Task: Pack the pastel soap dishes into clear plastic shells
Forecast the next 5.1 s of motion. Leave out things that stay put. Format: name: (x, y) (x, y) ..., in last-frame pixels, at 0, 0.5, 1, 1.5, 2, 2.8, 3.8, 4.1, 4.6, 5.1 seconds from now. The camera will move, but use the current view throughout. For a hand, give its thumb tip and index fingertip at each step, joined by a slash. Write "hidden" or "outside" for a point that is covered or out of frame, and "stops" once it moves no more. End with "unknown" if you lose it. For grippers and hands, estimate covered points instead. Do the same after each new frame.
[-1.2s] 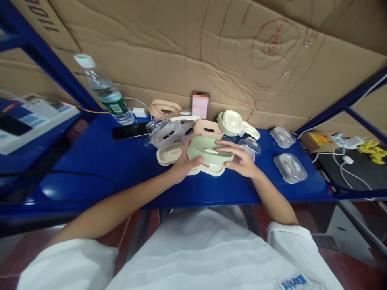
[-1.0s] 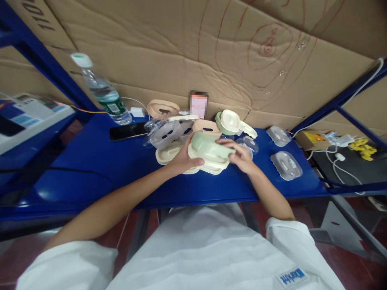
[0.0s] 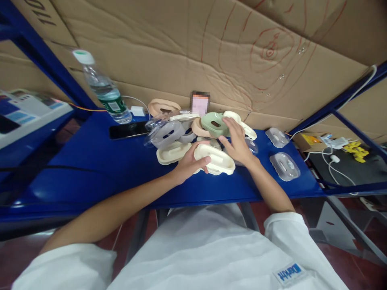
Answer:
cream soap dish base: (214, 159) (207, 148) (215, 122) stops
gray slotted soap dish: (285, 166) (285, 166) (285, 166) (284, 165) (260, 167) (213, 164) (221, 192) (220, 194) (223, 195) (220, 180)
clear plastic lid with sticker: (285, 164) (285, 164) (285, 164) (284, 164) (261, 166) (237, 153) (235, 154) (225, 156) stops
left hand: (212, 157)/(209, 144) (204, 150)/(202, 131) (214, 165)/(218, 148) (217, 169)/(220, 167) (221, 177)/(226, 162) (215, 177)/(217, 158) (219, 213)/(221, 203) (215, 221)/(223, 202) (214, 221)/(225, 200) (218, 207)/(230, 181)
right hand: (219, 139)/(220, 121) (220, 163)/(215, 154) (241, 119)/(238, 111) (279, 169)/(292, 160) (259, 179)/(269, 167) (247, 165)/(240, 150) (235, 166)/(235, 151) (234, 164)/(235, 149) (236, 177)/(237, 161) (225, 209)/(230, 184)

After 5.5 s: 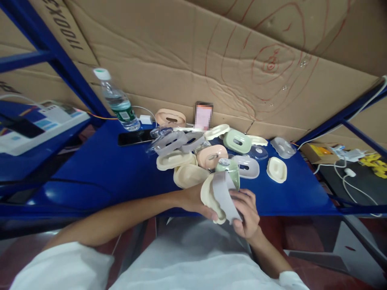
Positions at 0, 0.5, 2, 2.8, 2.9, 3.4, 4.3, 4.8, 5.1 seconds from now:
gray slotted soap dish: (226, 196) (249, 183) (212, 148) stops
cream soap dish base: (210, 198) (215, 199) (219, 174) (194, 181) stops
small cream soap dish base: (277, 170) (277, 170) (277, 170) (277, 170) (275, 168) (280, 167) (215, 135) stops
left hand: (218, 225)/(229, 205) (216, 216)/(230, 192) (216, 215)/(231, 172) (221, 212)/(228, 172) (221, 213)/(229, 175) (222, 211)/(232, 191) (224, 212)/(231, 206) (224, 211)/(231, 207) (223, 209)/(231, 203)
right hand: (232, 225)/(229, 201) (258, 201)/(253, 187) (236, 190)/(228, 185) (270, 155)/(268, 149) (272, 166)/(275, 160) (274, 178)/(274, 173) (225, 144)/(224, 129) (274, 149)/(286, 143) (281, 145)/(293, 140)

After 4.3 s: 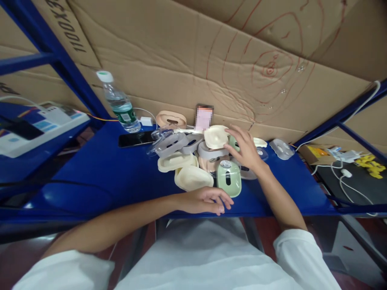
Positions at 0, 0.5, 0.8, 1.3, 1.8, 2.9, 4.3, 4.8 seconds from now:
gray slotted soap dish: (281, 149) (278, 147) (283, 148) (205, 164) (210, 169) (210, 163) (218, 126) (218, 126)
clear plastic lid: (282, 147) (278, 145) (283, 147) (205, 160) (192, 126) hidden hidden hidden
cream soap dish base: hidden hidden hidden hidden (211, 192) (215, 185) (198, 147) (257, 158)
left hand: (226, 212)/(233, 206) (226, 212)/(232, 207) (226, 209)/(233, 204) (206, 176)/(211, 154) (203, 176)/(216, 160) (204, 177)/(214, 158) (205, 157)/(205, 139) (196, 206)/(205, 197)
right hand: (226, 145)/(225, 131) (273, 150)/(284, 144) (280, 146)/(291, 142) (204, 187)/(201, 155) (196, 132)/(193, 119) (219, 188)/(208, 169) (214, 161)/(206, 159) (269, 176)/(265, 170)

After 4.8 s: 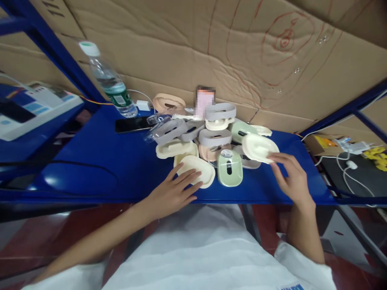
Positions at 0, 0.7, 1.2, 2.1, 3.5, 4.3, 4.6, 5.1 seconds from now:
clear plastic lid with sticker: (228, 156) (228, 156) (228, 156) (228, 156) (228, 156) (228, 156) (228, 156) (224, 176)
cream soap dish base: (197, 171) (189, 129) (191, 123) (167, 143) stops
cream soap dish base: (260, 148) (273, 171) (272, 170) (273, 171) (217, 191) hidden hidden hidden
green slotted soap dish: (230, 168) (230, 168) (230, 168) (230, 168) (230, 177) (220, 183) stops
left hand: (195, 194)/(204, 185) (186, 147)/(198, 143) (191, 139)/(200, 131) (195, 140)/(200, 134) (213, 200)/(216, 185) (210, 196)/(213, 189) (212, 196)/(216, 185) (209, 194)/(218, 181)
right hand: (272, 167)/(268, 161) (272, 183)/(271, 178) (272, 183)/(272, 179) (273, 182)/(272, 178) (245, 197)/(236, 193) (231, 192)/(228, 185) (233, 185)/(232, 175) (221, 197)/(225, 182)

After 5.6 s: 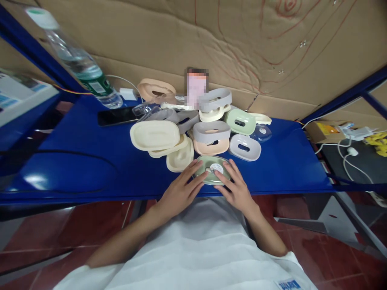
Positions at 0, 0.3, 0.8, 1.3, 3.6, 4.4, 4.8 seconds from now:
gray slotted soap dish: (212, 132) (212, 132) (212, 132) (212, 132) (212, 132) (226, 192) (212, 179)
clear plastic lid with sticker: (213, 169) (249, 174) (285, 152) stops
cream soap dish base: (155, 135) (155, 135) (155, 135) (155, 135) (209, 183) (201, 184) hidden
green slotted soap dish: (212, 171) (247, 176) (283, 154) stops
left hand: (201, 184)/(209, 173) (204, 190)/(212, 180) (207, 192)/(212, 186) (184, 172)/(187, 158) (199, 195)/(202, 193) (196, 194)/(202, 183) (195, 192)/(202, 179)
right hand: (218, 186)/(215, 171) (255, 191)/(255, 176) (261, 161)/(270, 147) (239, 162)/(241, 151) (273, 188)/(254, 185) (235, 204)/(233, 196) (217, 194)/(211, 186)

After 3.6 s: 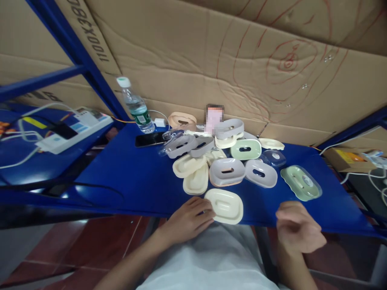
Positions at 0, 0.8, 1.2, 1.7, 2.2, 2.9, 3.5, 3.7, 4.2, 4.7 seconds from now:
gray slotted soap dish: (227, 171) (242, 215) (226, 200) (224, 196) (223, 196) (222, 196) (228, 199) (228, 197) (228, 199) (248, 205)
cream soap dish base: (224, 206) (216, 205) hidden hidden hidden hidden hidden hidden hidden hidden
clear plastic lid with sticker: (169, 148) (169, 148) (169, 148) (169, 148) (169, 148) (164, 145) (227, 195) (227, 194) (228, 195) (250, 202)
left hand: (213, 218)/(216, 216) (211, 217)/(217, 205) (209, 214)/(217, 200) (209, 210)/(217, 203) (211, 212)/(218, 206) (171, 154)/(164, 142) (217, 211)/(225, 193) (217, 211)/(227, 195) (216, 208)/(226, 194) (212, 208)/(221, 193)
right hand: (292, 218)/(271, 212) (251, 234)/(248, 224) (231, 219)/(225, 209) (230, 211)/(222, 203) (227, 213)/(222, 205) (228, 214)/(221, 202) (233, 214)/(236, 191) (233, 214)/(236, 193) (237, 214)/(237, 191) (259, 225)/(257, 205)

